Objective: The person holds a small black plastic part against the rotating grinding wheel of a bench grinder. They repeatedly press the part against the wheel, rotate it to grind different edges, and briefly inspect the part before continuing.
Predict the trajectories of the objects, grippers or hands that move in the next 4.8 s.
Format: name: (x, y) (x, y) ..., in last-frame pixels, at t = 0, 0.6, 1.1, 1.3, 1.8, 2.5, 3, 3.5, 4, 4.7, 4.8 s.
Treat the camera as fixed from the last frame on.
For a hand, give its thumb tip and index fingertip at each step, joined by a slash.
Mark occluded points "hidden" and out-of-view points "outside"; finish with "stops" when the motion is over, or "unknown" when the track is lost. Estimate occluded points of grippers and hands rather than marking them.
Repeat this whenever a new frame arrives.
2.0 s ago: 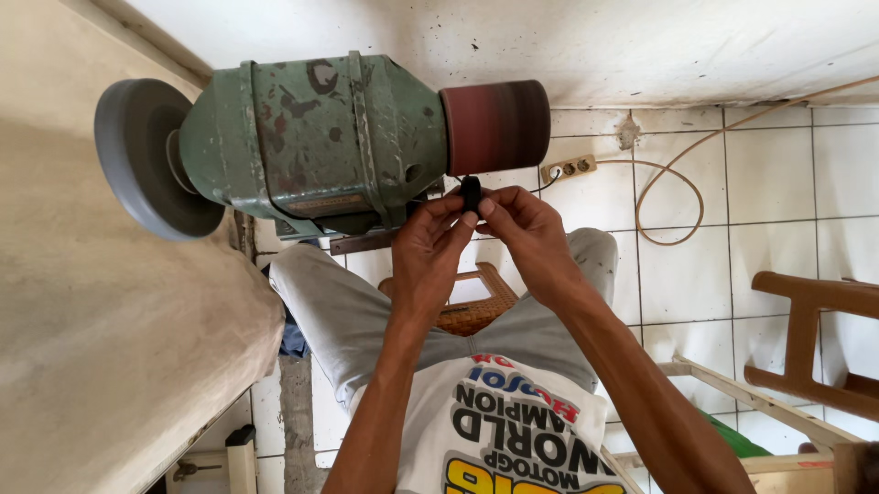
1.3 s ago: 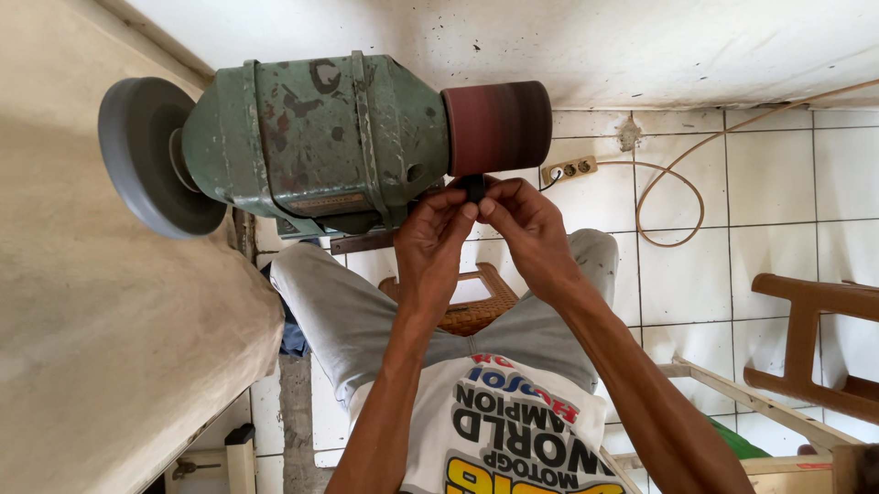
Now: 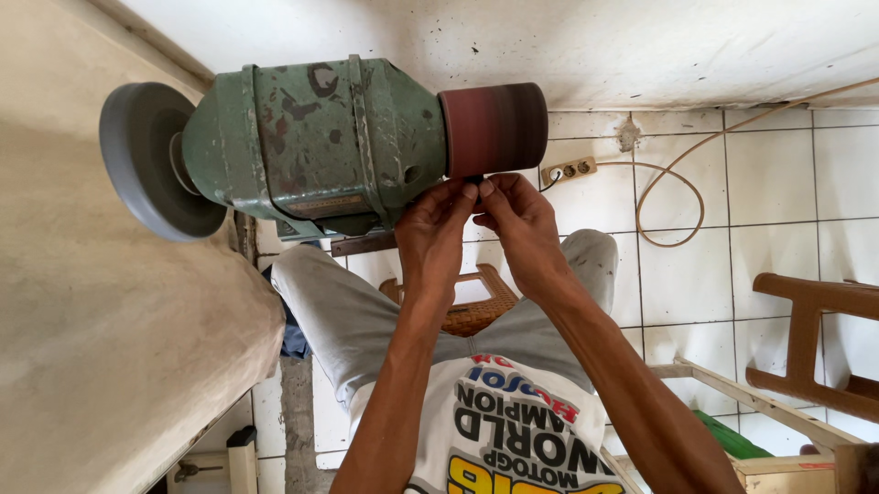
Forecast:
small black plastic wheel: (474, 182) (475, 193) (476, 202) (474, 197) (473, 184) (481, 201) (472, 189) (472, 188) (477, 197) (477, 183) (475, 182)
left hand: (477, 193)/(470, 184) (474, 221)/(472, 204) (476, 226)/(473, 216) (476, 223)/(470, 215) (476, 199)/(474, 200) (480, 231)/(475, 224) (477, 212)/(465, 189) (476, 208)/(465, 184) (478, 229)/(467, 192) (480, 194)/(475, 184) (478, 193)/(471, 184)
right hand: (485, 192)/(480, 195) (487, 219)/(486, 214) (487, 234)/(489, 229) (489, 229)/(492, 222) (485, 212)/(486, 211) (489, 238)/(492, 228) (486, 205)/(486, 185) (480, 202)/(481, 180) (484, 226)/(490, 188) (485, 196)/(486, 188) (485, 195)/(486, 187)

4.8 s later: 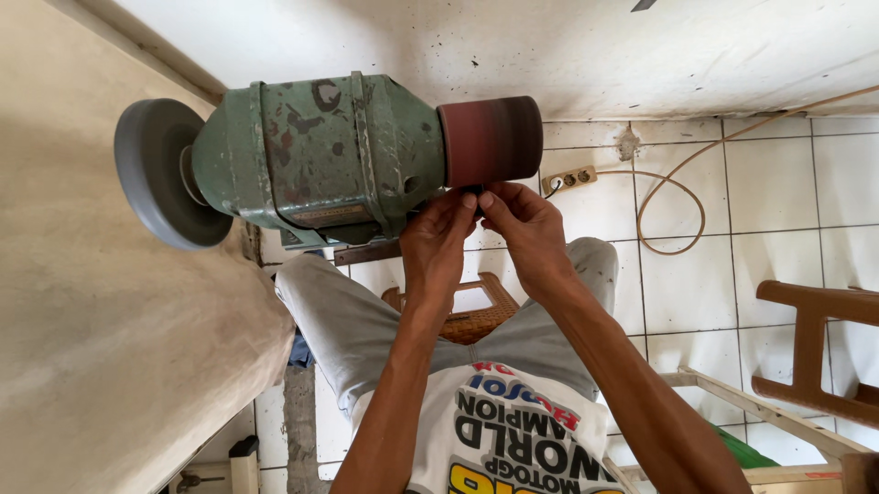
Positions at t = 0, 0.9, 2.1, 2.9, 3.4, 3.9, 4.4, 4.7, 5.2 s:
small black plastic wheel: (474, 191) (470, 206) (471, 194) (471, 210) (473, 193) (472, 203) (474, 207) (472, 191) (470, 199)
left hand: (476, 201)/(470, 193) (470, 237)/(460, 203) (475, 213)/(464, 193) (476, 239)/(463, 209) (475, 213)/(465, 196) (475, 237)/(466, 208) (474, 238)/(468, 221) (474, 217)/(468, 205) (473, 228)/(472, 216)
right hand: (483, 204)/(485, 196) (478, 234)/(481, 205) (481, 212)/(482, 193) (487, 236)/(486, 209) (483, 204)/(485, 190) (484, 228)/(487, 209) (486, 238)/(488, 222) (485, 208)/(482, 199) (485, 222)/(487, 210)

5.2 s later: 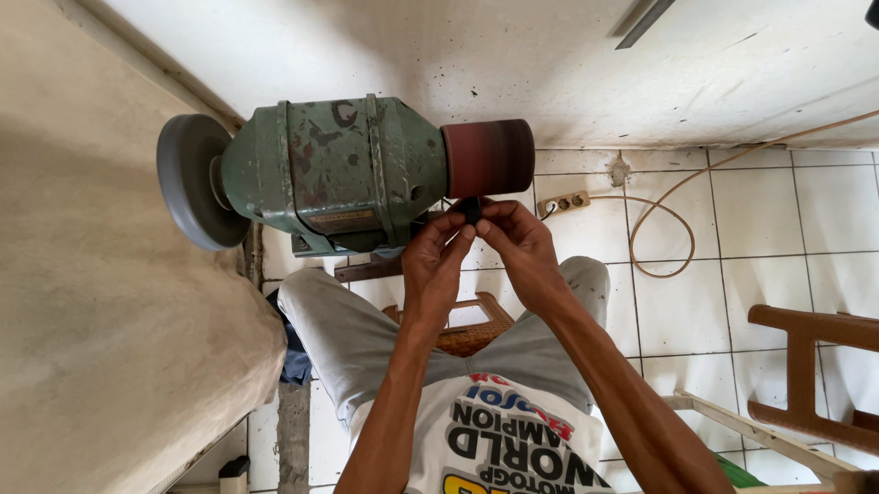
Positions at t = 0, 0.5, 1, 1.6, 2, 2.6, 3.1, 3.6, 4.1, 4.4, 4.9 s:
left hand: (472, 235)/(471, 225) (472, 250)/(468, 239) (469, 233)/(464, 226) (472, 233)/(469, 222) (474, 245)/(470, 236) (475, 219)/(471, 212) (471, 236)/(469, 227) (474, 249)/(470, 239) (481, 235)/(469, 215) stops
right hand: (483, 231)/(485, 221) (484, 249)/(487, 238) (483, 218)/(478, 219) (483, 221)/(482, 218) (488, 238)/(486, 232) (482, 210)/(481, 208) (483, 227)/(484, 224) (487, 244)/(491, 236) (485, 234)/(486, 215) (477, 217)/(478, 205) (477, 231)/(486, 208)

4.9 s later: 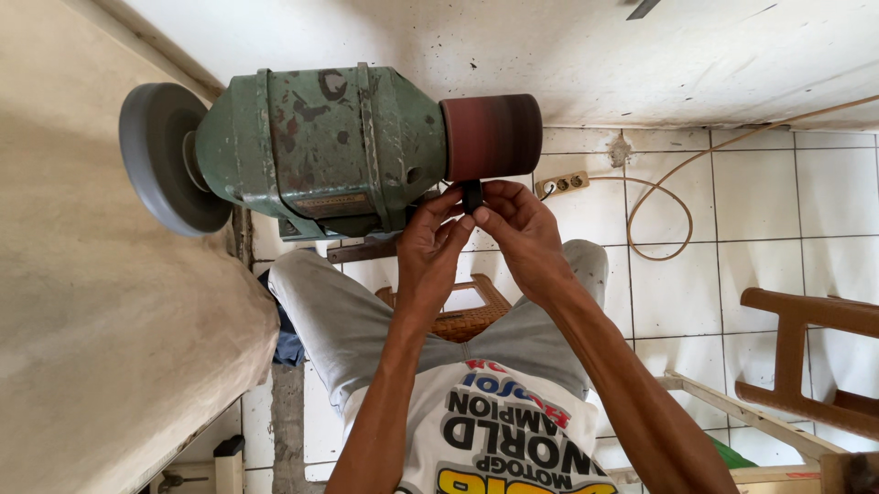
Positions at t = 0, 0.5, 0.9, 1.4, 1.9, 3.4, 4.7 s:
small black plastic wheel: (471, 196) (473, 208) (474, 188) (473, 189) (470, 207) (473, 202) (482, 302)
left hand: (473, 223)/(463, 196) (472, 235)/(464, 211) (480, 205)/(471, 199) (478, 209)/(470, 198) (472, 229)/(465, 216) (475, 229)/(471, 224) (461, 321)/(470, 288)
right hand: (478, 218)/(487, 193) (478, 243)/(497, 197) (481, 222)/(487, 194) (477, 222)/(485, 195) (476, 243)/(480, 218) (487, 232)/(487, 222) (490, 338)/(499, 278)

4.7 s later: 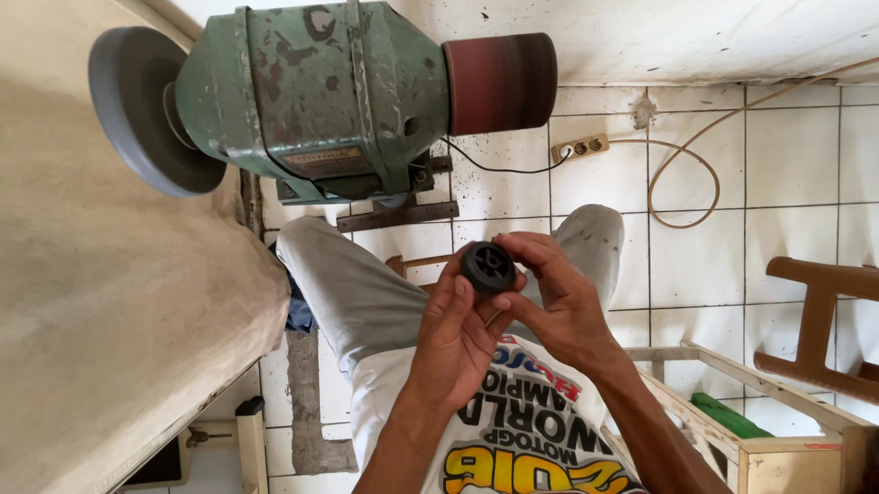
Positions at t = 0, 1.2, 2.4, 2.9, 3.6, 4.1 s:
small black plastic wheel: (488, 268) (486, 273) (511, 288) (516, 279) (488, 220) (483, 173)
left hand: (465, 287)/(475, 253) (484, 307)/(464, 256) (509, 327)/(490, 289) (517, 318)/(498, 287) (473, 227)/(497, 230) (473, 190)/(495, 189)
right hand: (496, 305)/(506, 241) (557, 303)/(556, 263) (516, 323)/(529, 270) (517, 318)/(524, 258) (491, 244)/(489, 210) (485, 186)/(486, 172)

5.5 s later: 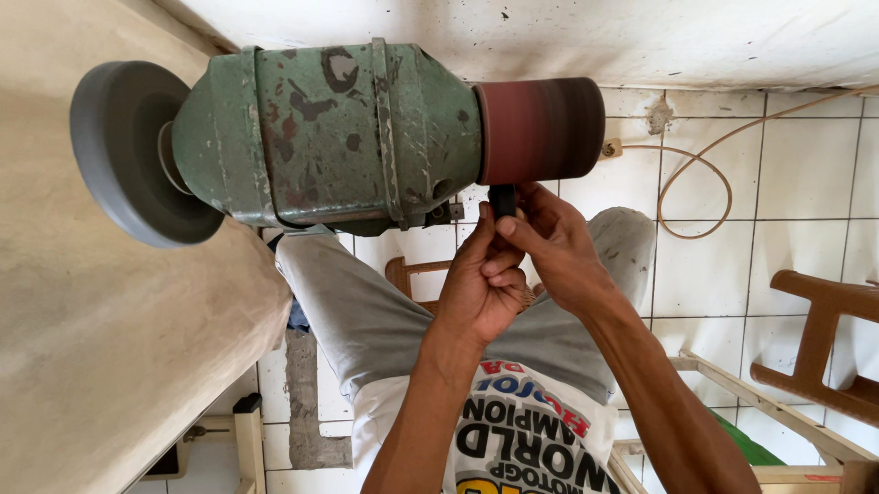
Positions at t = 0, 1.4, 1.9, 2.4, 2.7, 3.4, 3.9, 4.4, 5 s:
left hand: (485, 216)/(516, 221) (491, 206)/(514, 206) (485, 217)/(521, 223) (491, 220)/(510, 222) (494, 204)/(501, 200) (490, 221)/(499, 202) (487, 223)/(493, 196) (489, 205)/(495, 194) (488, 217)/(500, 199)
right hand: (493, 224)/(499, 206) (499, 216)/(500, 201) (496, 240)/(499, 199) (503, 235)/(502, 190) (504, 214)/(505, 200) (498, 241)/(502, 186) (507, 231)/(507, 192) (503, 209)/(496, 191) (499, 245)/(505, 190)

